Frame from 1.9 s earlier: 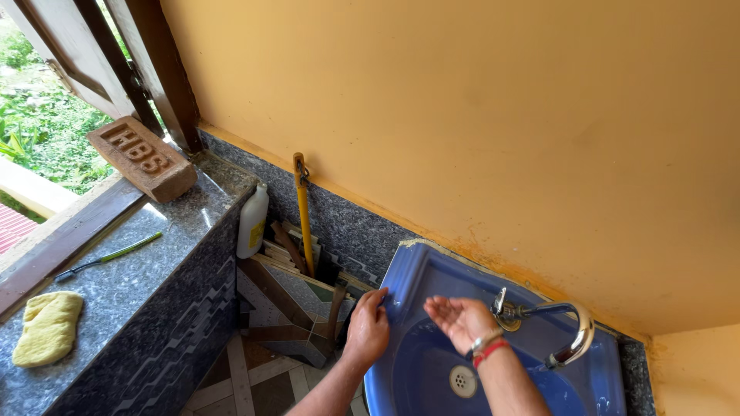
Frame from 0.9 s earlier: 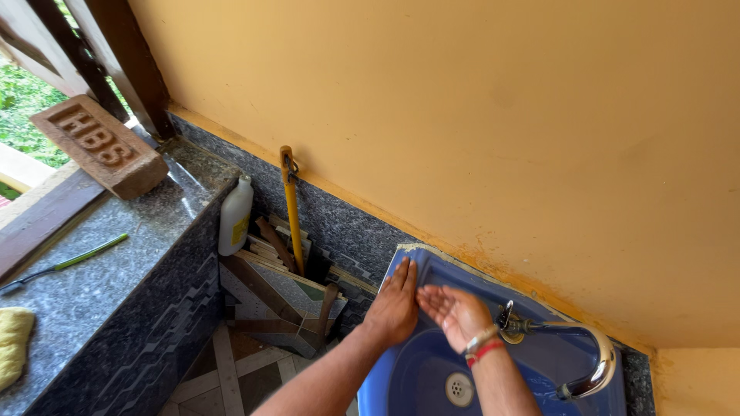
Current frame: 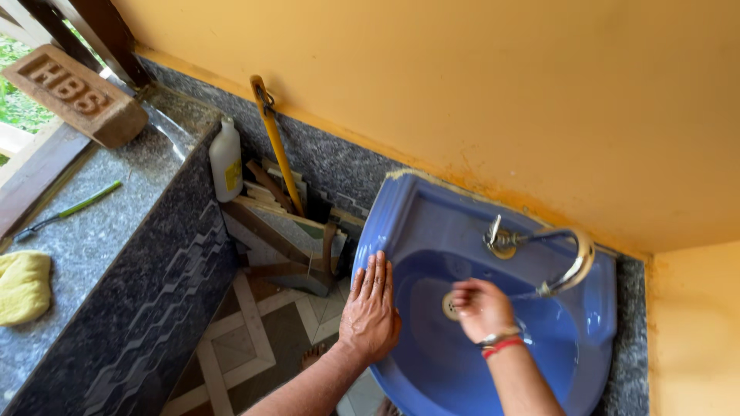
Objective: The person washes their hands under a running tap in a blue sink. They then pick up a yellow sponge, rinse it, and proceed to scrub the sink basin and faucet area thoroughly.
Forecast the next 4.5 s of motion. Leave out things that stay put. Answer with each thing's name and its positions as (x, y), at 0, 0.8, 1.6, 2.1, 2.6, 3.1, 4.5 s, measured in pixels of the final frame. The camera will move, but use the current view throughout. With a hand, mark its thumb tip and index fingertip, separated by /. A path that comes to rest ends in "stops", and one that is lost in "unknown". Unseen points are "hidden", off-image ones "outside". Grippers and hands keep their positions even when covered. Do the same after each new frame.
left hand: (391, 311)/(383, 263) outside/(480, 390) (558, 372)/(551, 350) (513, 260)/(539, 271) (530, 287)/(540, 293) (515, 270)/(520, 272) (55, 300)/outside
right hand: (476, 279)/(468, 284) (526, 283)/(517, 285) (600, 385)/(579, 385) (522, 281)/(522, 279) (559, 327)/(552, 332) (653, 275)/(620, 270) (459, 315)/(443, 323)

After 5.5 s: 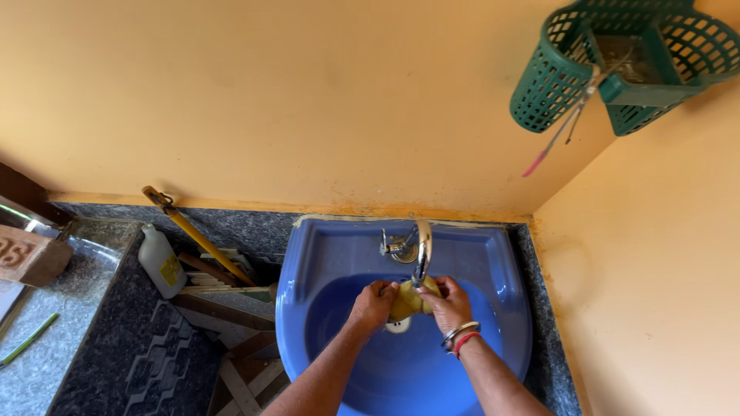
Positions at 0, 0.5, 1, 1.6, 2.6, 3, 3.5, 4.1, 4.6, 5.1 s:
left hand: (395, 284)/(391, 288) (396, 285)/(409, 285) (391, 287)/(388, 281) (399, 277)/(402, 272) (390, 280)/(384, 277) (376, 265)/(384, 263) (357, 279)/(374, 279) (399, 269)/(406, 278) (387, 278)/(386, 271) (377, 280)/(381, 279)
right hand: (419, 289)/(425, 285) (406, 281)/(413, 268) (419, 267)/(400, 268) (423, 288)/(423, 288) (415, 288)/(409, 272) (417, 278)/(408, 278) (412, 269)/(412, 284) (417, 280)/(421, 274) (404, 270)/(402, 271) (418, 253)/(413, 281)

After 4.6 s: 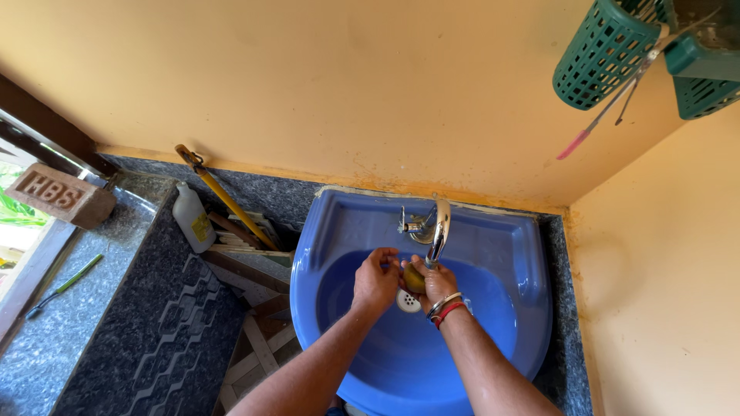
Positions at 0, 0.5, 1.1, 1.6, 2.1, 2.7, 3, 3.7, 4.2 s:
yellow sponge: (414, 277) (415, 279) (417, 282) (432, 283) (421, 284) (435, 290) (430, 280) (443, 311) (457, 325)
chrome tap handle: (404, 222) (404, 222) (404, 222) (404, 222) (404, 222) (404, 222) (404, 222) (401, 224) (406, 242)
left hand: (394, 263)/(395, 255) (383, 263)/(389, 262) (410, 268)/(413, 269) (425, 269)/(422, 275) (420, 273)/(414, 285) (430, 275)/(434, 268) (417, 261)/(413, 234) (401, 233)/(396, 213) (382, 254)/(403, 239)
right hand: (414, 257)/(412, 258) (430, 241)/(422, 269) (428, 256)/(412, 269) (450, 261)/(425, 268) (439, 264)/(423, 260) (443, 269)/(428, 265) (441, 263)/(428, 259) (462, 299)/(441, 291) (487, 310)/(458, 295)

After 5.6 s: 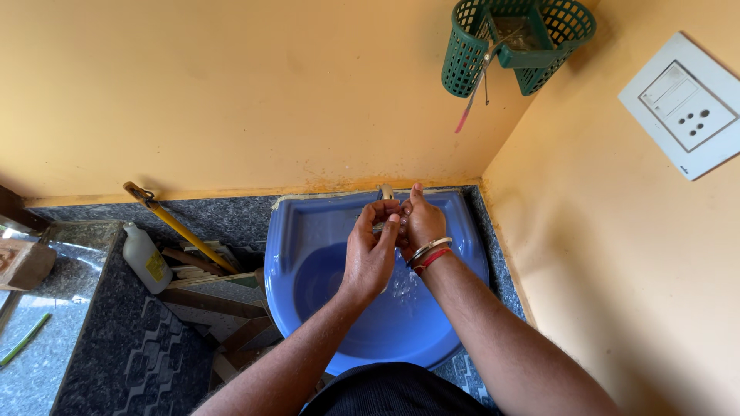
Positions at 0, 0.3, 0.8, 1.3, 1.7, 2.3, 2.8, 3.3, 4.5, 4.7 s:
yellow sponge: hidden hidden hidden (377, 205) (364, 213) hidden hidden (385, 223) hidden hidden
left hand: (393, 214)/(395, 207) (391, 211)/(397, 208) (392, 206)/(401, 206) (395, 200)/(389, 196) (362, 181)/(377, 191) (346, 185)/(342, 208) (359, 194)/(351, 215) (364, 191)/(393, 187) (365, 196)/(381, 203) (384, 210)/(389, 212)
right hand: (421, 183)/(409, 211) (412, 186)/(390, 203) (407, 190)/(390, 207) (448, 182)/(372, 207) (437, 191)/(391, 222) (435, 205)/(401, 232) (405, 211)/(394, 224) (378, 220)/(383, 191) (426, 185)/(428, 212) (425, 182)/(422, 211)

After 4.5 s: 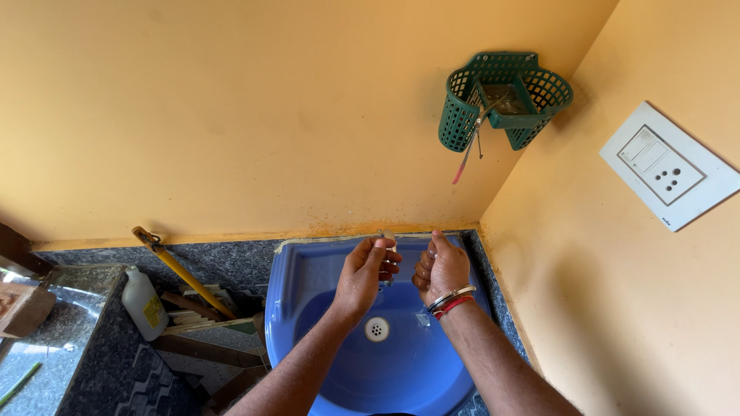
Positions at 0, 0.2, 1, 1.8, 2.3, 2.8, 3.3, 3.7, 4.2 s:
yellow sponge: hidden hidden (407, 268) (400, 276) (414, 280) (407, 274) (450, 280) (456, 282) (458, 300)
left hand: (379, 240)/(394, 246) (397, 254)/(402, 255) (391, 264)/(387, 243) (397, 269)/(394, 263) (392, 258)/(398, 259) (401, 265)/(396, 256) (389, 260)/(393, 257) (349, 251)/(361, 249) (345, 257)/(358, 260)
right hand: (438, 230)/(440, 256) (436, 227)/(434, 255) (435, 260)/(429, 249) (424, 268)/(420, 259) (418, 272)/(415, 256) (410, 260)/(400, 241) (461, 248)/(453, 273) (460, 243)/(467, 263) (464, 263)/(465, 287)

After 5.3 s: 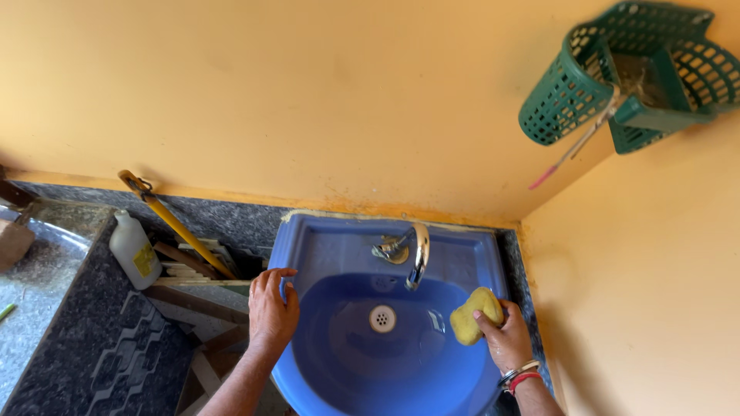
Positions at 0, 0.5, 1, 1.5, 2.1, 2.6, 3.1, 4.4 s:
yellow sponge: (475, 315) (460, 274) (436, 247) (436, 249) (460, 263) (421, 251) (432, 246) (442, 278)
left hand: (288, 285)/(290, 272) (307, 248)/(292, 226) (306, 244)/(294, 227) (304, 244)/(292, 228) stops
right hand: (475, 311)/(494, 299) (434, 282)/(451, 257) (423, 262)/(423, 242) (417, 262)/(421, 241) (460, 281)/(455, 257) (405, 264)/(407, 251) (416, 258)/(420, 237) (445, 298)/(433, 280)

